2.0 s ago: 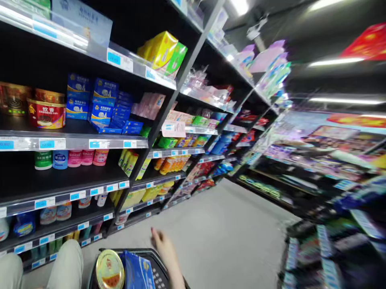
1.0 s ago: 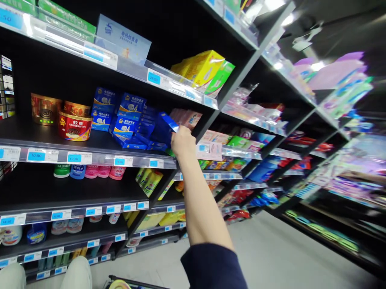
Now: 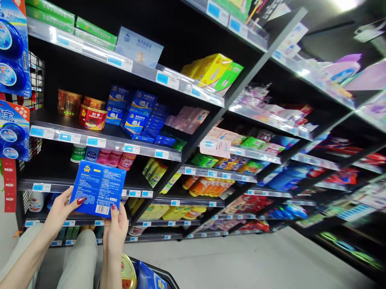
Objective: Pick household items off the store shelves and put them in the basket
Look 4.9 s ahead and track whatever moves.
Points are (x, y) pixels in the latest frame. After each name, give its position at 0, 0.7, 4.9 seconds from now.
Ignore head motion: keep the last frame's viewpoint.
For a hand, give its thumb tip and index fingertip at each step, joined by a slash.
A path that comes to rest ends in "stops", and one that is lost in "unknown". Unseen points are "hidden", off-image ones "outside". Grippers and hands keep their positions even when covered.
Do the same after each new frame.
blue mosquito coil box: (98, 189) (81, 194) hidden
left hand: (85, 196)/(84, 186) (67, 195)/(68, 189) unknown
right hand: (114, 204)/(111, 199) (108, 209)/(109, 198) (157, 137)/(160, 132)

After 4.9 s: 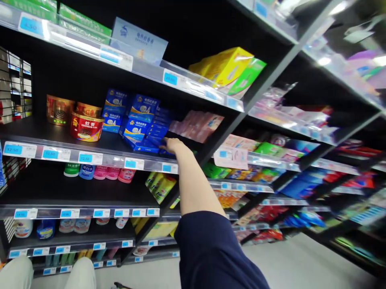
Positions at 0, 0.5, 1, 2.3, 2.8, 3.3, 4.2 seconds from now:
blue mosquito coil box: (166, 148) (166, 143) (176, 171) (59, 235) (75, 238) (78, 241) outside
right hand: (159, 147)/(163, 141) (171, 138)/(165, 133) (186, 195)/(194, 192) outside (109, 271)/(108, 244) (114, 271)/(112, 244) outside/(111, 273)

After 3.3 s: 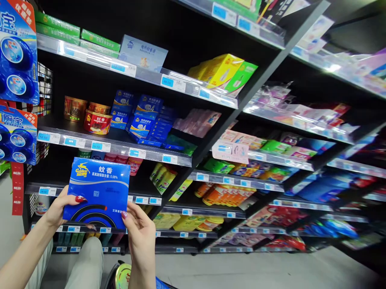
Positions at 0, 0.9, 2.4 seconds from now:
blue mosquito coil box: (98, 193) (97, 226) (144, 248)
left hand: (83, 199)/(86, 187) (89, 209)/(93, 207) (99, 239)/(102, 231)
right hand: (122, 210)/(120, 200) (118, 219)/(120, 211) (161, 262)/(155, 256)

